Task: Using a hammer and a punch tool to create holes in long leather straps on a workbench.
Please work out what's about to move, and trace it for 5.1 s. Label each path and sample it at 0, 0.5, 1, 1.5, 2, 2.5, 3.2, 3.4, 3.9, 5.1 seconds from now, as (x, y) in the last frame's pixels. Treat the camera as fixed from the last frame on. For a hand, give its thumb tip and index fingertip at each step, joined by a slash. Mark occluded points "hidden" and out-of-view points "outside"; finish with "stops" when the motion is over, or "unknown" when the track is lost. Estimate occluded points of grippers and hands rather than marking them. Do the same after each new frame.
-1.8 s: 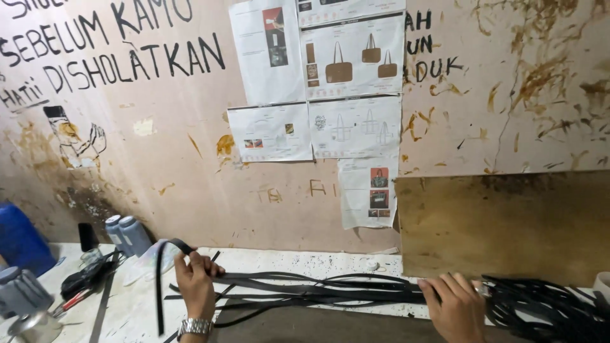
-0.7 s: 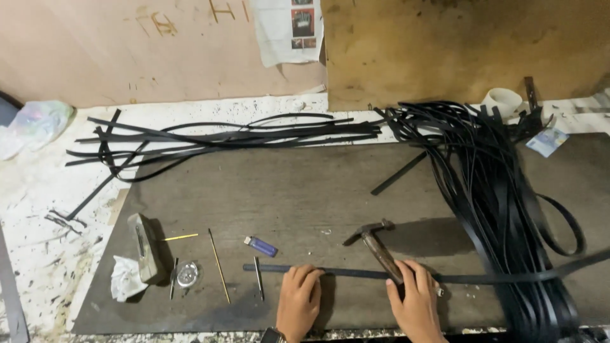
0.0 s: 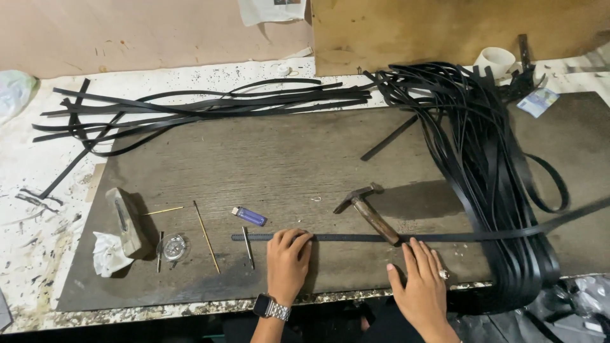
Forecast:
plain black leather strap: hidden hidden hidden hidden hidden hidden hidden hidden (545, 307) (428, 287)
left hand: (309, 243)/(310, 235) (306, 239)/(309, 232) (305, 236)/(312, 230) (295, 237)/(309, 227) (346, 253)/(351, 244) (490, 293)/(498, 293) (503, 313)/(515, 310) (502, 316)/(513, 314) (504, 333)/(495, 342) (372, 319)/(372, 324)
right hand: (390, 268)/(404, 245) (391, 256)/(401, 233) (393, 256)/(400, 231) (393, 257)/(402, 232) (397, 278)/(403, 255) (520, 311)/(533, 305) (516, 309)/(521, 306) (523, 311)/(525, 307) (542, 308)/(537, 325) (481, 265)/(475, 274)

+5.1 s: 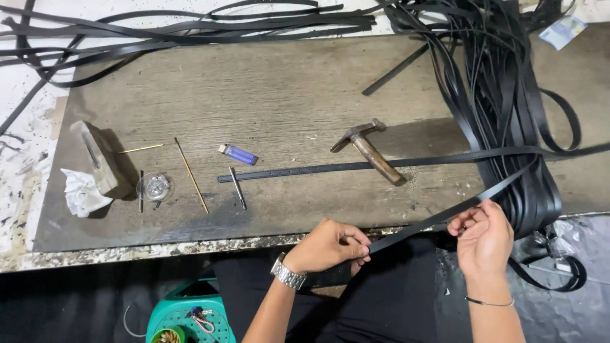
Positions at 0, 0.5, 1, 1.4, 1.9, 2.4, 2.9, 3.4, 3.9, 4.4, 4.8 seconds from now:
plain black leather strap: (429, 222) (450, 224) (469, 226) (476, 239) (482, 236) (476, 234) (446, 241) (404, 243) (342, 244) (314, 237) (356, 232)
left hand: (370, 252)/(369, 257) (424, 229)/(424, 226) (466, 237)/(462, 248) (434, 292)/(429, 290) (465, 301)/(470, 280) (456, 262)/(458, 267) (437, 248)/(437, 253) (407, 242)/(414, 238) (296, 217)/(301, 214) (304, 228)/(312, 246) (300, 219)/(310, 234)
right hand: (485, 201)/(478, 210) (440, 238)/(436, 240) (487, 232)/(464, 233) (509, 187)/(495, 184) (522, 149)/(509, 151) (520, 163)/(499, 165) (477, 202)/(463, 197) (407, 232)/(390, 228) (348, 247)/(344, 248) (316, 233)/(317, 246) (356, 230)/(361, 249)

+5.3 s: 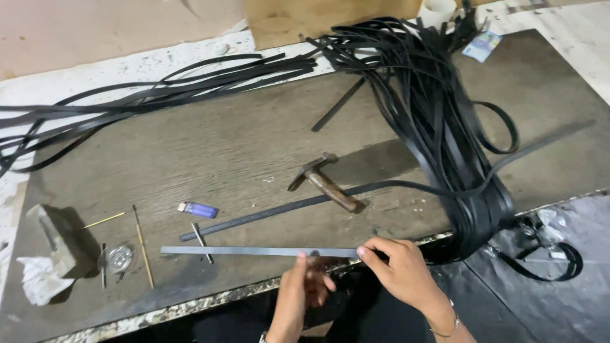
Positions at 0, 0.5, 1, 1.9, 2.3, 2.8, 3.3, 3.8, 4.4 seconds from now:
plain black leather strap: (360, 253) (381, 241) (434, 226) (494, 194) (443, 209) (409, 213) (397, 210) (378, 213) (369, 213)
silver metal punch tool: (202, 243) (202, 243) (202, 243) (202, 243) (202, 243) (202, 243) (202, 243) (202, 243) (176, 250)
left hand: (301, 249)/(332, 265) (366, 235)/(363, 238) (438, 227)/(433, 227) (446, 217)/(439, 205) (412, 223)/(414, 205) (335, 247)/(331, 229) (297, 254)/(293, 236) (212, 264)/(205, 251) (198, 261)/(192, 245)
right hand: (360, 248)/(363, 262) (387, 236)/(395, 249) (440, 213)/(453, 232) (562, 152)/(561, 177) (538, 160)/(536, 163) (389, 234)/(385, 220) (409, 219)/(408, 208) (412, 218)/(411, 207) (417, 216)/(420, 205)

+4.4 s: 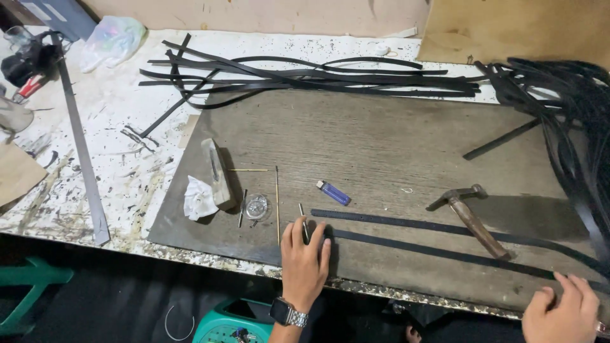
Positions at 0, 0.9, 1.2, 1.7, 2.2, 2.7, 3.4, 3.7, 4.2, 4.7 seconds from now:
black leather strap with punched holes: (519, 241) (519, 241) (519, 241) (519, 241) (519, 241) (524, 240) (532, 258) (523, 263) (516, 265) (539, 269)
plain black leather strap: (515, 267) (547, 274) (549, 273) (550, 271) (554, 273) (549, 269) (559, 271) (541, 271) (527, 272) (554, 274)
silver metal punch tool: (304, 222) (290, 231) stops
left hand: (326, 240)/(324, 224) (376, 265)/(381, 251) (374, 254)/(379, 246) (376, 255)/(379, 245) (379, 254)/(380, 244) (381, 252)/(380, 244) (382, 250)/(379, 247) (380, 251)/(383, 242) (383, 253)/(393, 245) (385, 254)/(392, 246)
right hand: (553, 290)/(560, 280) (526, 283)/(538, 264) (527, 279)/(536, 263) (529, 278)/(528, 263) (536, 275)/(535, 267) (422, 235)/(423, 220) (445, 241)/(441, 234) (435, 260)/(431, 246) (434, 261)/(430, 248) (512, 278)/(513, 257)

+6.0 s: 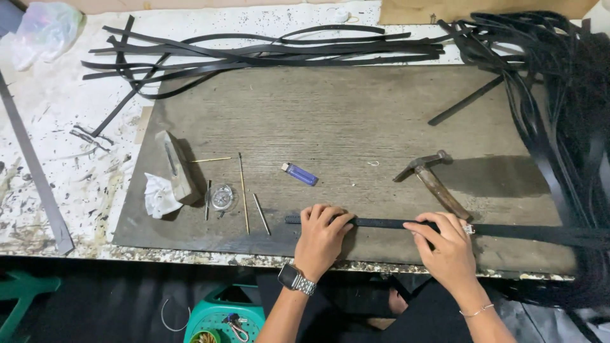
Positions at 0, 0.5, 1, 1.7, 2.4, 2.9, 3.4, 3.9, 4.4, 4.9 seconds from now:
black leather strap with punched holes: (491, 231) (486, 230) (475, 228) (476, 229) (477, 229) (479, 230) stops
plain black leather strap: (491, 233) (485, 233) (472, 231) (472, 231) (473, 231) (476, 232) (474, 233) (479, 231) (480, 231) hidden
left hand: (348, 223)/(351, 215) (336, 223)/(338, 216) (335, 221)/(336, 214) (334, 221)/(335, 215) (334, 221)/(335, 215) (327, 222)/(331, 216) stops
right hand: (417, 231)/(407, 226) (416, 232)/(405, 228) (417, 230)/(406, 227) (413, 229)/(407, 224) (414, 229)/(408, 225) (414, 230)/(407, 225) (416, 230)/(408, 226) (414, 230)/(410, 223) (413, 232)/(412, 220) (388, 212)/(384, 204)

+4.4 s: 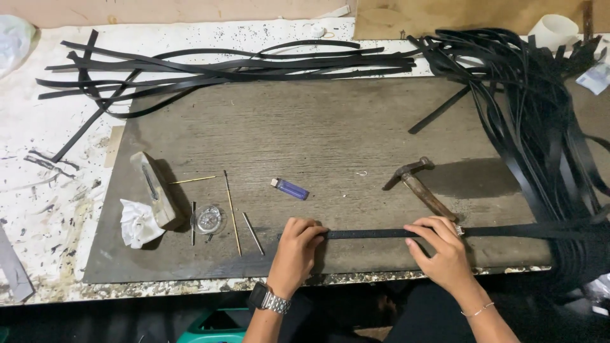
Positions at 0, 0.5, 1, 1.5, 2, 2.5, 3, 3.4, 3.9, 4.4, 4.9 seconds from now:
long thin yellowish marking stick: (233, 212) (233, 212) (233, 212) (230, 204) (355, 185) (357, 202) (345, 222) (367, 205) (369, 203) (377, 204) (397, 201)
right hand: (408, 240)/(406, 228) (385, 222)/(381, 215) (228, 236)/(247, 237) (237, 227)/(248, 235) (339, 215)/(336, 206) (335, 225)/(335, 223) (331, 230)/(331, 232) (347, 224)/(346, 222) (351, 221)/(348, 220) (359, 225)/(357, 224) (375, 221)/(372, 220)

